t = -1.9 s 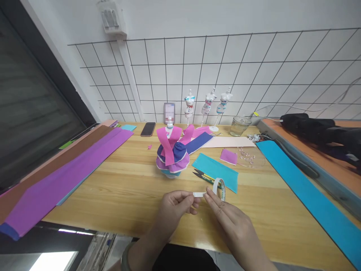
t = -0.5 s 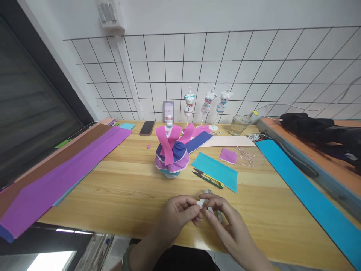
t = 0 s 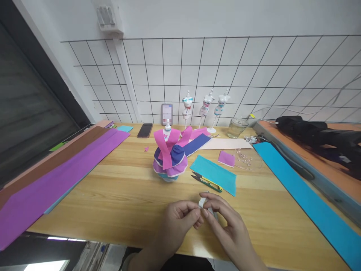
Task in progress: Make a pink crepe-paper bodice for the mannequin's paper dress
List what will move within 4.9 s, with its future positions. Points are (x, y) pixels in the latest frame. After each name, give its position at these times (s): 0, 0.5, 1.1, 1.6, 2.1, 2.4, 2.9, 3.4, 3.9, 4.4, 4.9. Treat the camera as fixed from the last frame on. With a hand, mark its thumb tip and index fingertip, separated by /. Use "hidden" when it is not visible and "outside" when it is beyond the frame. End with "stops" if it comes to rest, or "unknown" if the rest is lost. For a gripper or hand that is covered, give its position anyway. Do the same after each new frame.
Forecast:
roll of white double-sided tape: (208, 208) (208, 211) (206, 209) (205, 214) (204, 209) (199, 205) stops
yellow and black thread snips: (207, 182) (207, 182) (207, 182) (207, 182) (207, 182) (207, 182) (207, 182) (207, 182) (206, 180) (203, 193) (199, 195)
left hand: (204, 210)/(205, 219) (196, 205)/(200, 207) (197, 209)/(204, 214) (195, 203)/(200, 214) (195, 205)/(196, 211) (198, 207)/(191, 204) (195, 206)/(188, 199) (193, 208)/(187, 199) (187, 206)/(184, 197) (181, 206)/(183, 200) (178, 209)/(185, 200)
right hand: (205, 211)/(203, 214) (208, 206)/(206, 217) (208, 210)/(202, 212) (209, 213)/(206, 223) (207, 210)/(201, 200) (205, 213)/(199, 194) (199, 212)/(210, 182) (207, 197)/(203, 186) (216, 185)/(208, 180) (201, 197)/(196, 200) (193, 199)/(195, 209)

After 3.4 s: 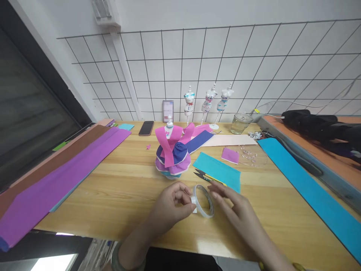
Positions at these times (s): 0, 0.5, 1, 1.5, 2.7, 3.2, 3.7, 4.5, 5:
roll of white double-sided tape: (203, 201) (201, 201) (200, 201) (201, 202) (198, 206) (198, 203) stops
yellow and black thread snips: (210, 178) (209, 178) (208, 191) (203, 194) (196, 196) (223, 198) (229, 187) stops
left hand: (197, 206)/(190, 197) (191, 204)/(188, 195) (185, 204)/(187, 198) (182, 207)/(188, 198) (184, 208)/(182, 178) (171, 207)/(172, 192) (191, 215)/(192, 200) (188, 211)/(191, 206) (159, 170)/(155, 170)
right hand: (211, 195)/(206, 183) (220, 182)/(211, 178) (205, 196)/(200, 198) (197, 197)/(199, 207) (197, 200)/(194, 196) (224, 202)/(222, 197) (194, 197)/(190, 199) (194, 205)/(193, 214) (201, 190)/(199, 197)

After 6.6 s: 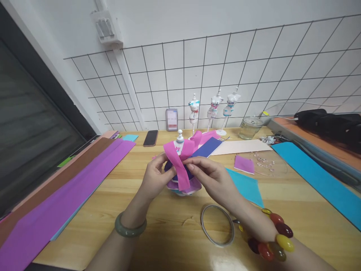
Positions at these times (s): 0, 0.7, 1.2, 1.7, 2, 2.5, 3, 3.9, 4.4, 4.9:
teal crepe-paper sheet: (244, 186) (244, 186) (244, 186) (244, 186) (244, 186) (244, 186) (244, 186) (241, 180) (226, 182) (226, 182)
small purple crepe-paper piece: (244, 164) (244, 164) (244, 164) (244, 164) (244, 164) (244, 164) (244, 164) (232, 160) stops
right hand: (189, 166)/(182, 165) (183, 167)/(182, 166) (185, 165)/(184, 166) (184, 163)/(193, 160) (195, 164)/(196, 169) (185, 170)/(184, 174) (184, 164)/(188, 167) (185, 163)/(188, 165) (191, 161)/(190, 155) (189, 168)/(180, 152)

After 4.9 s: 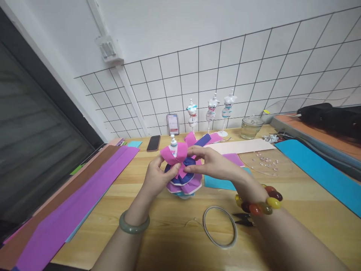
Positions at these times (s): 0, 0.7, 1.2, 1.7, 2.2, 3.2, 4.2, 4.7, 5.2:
small mannequin in ruffled paper dress: (180, 170) (183, 172) (186, 171) (185, 168) (180, 173) (176, 176) (173, 178) stops
left hand: (179, 163)/(178, 156) (182, 166)/(179, 155) (183, 168)/(177, 150) (179, 173)/(183, 160) (178, 167)/(170, 154) (173, 164)/(167, 154) (169, 166)/(158, 172) (175, 174)/(168, 173) (173, 171)/(171, 176)
right hand: (185, 170)/(177, 156) (185, 166)/(176, 159) (185, 166)/(176, 158) (181, 160)/(186, 161) (182, 170)/(180, 167) (184, 165)/(180, 166) (178, 168)/(180, 171) stops

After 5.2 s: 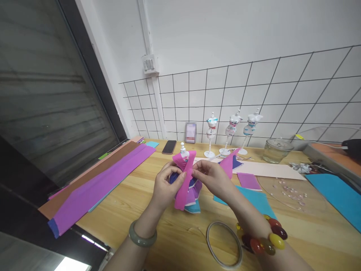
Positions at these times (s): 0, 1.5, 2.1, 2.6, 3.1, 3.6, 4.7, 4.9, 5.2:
roll of white double-sided tape: (224, 245) (224, 245) (224, 245) (224, 245) (224, 245) (223, 234) (246, 213) (245, 209) (241, 208)
small mannequin in ruffled paper dress: (186, 179) (188, 179) (184, 165) (186, 157) (186, 160) stops
left hand: (187, 173)/(184, 177) (190, 171)/(182, 157) (186, 156)/(183, 149) (187, 149)/(185, 144) (188, 150)/(187, 144) (188, 151)/(188, 143) (205, 186)/(197, 193) (217, 217)/(211, 213) (220, 215)/(214, 206)
right hand: (191, 170)/(192, 174) (190, 169)/(189, 165) (206, 159)/(204, 152) unknown

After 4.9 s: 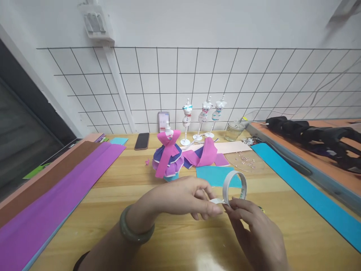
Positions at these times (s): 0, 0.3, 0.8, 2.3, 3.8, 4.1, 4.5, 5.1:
roll of white double-sided tape: (235, 189) (231, 189) (206, 206) (214, 213) (214, 211) stops
yellow and black thread snips: (262, 211) (262, 211) (262, 211) hidden (233, 204) (233, 204) (234, 207) (241, 201)
left hand: (227, 212)/(214, 208) (230, 209)/(215, 199) (224, 205)/(216, 192) (222, 227)/(225, 210) (223, 225)/(228, 205) (221, 225)/(228, 204) (223, 224)/(227, 200) (222, 225)/(224, 182)
right hand: (229, 212)/(226, 217) (229, 210)/(227, 219) (222, 208)/(220, 202) (229, 197)/(221, 202) (236, 208)/(234, 222) (235, 208)/(234, 223) (235, 213)/(234, 224) (241, 209)/(233, 204)

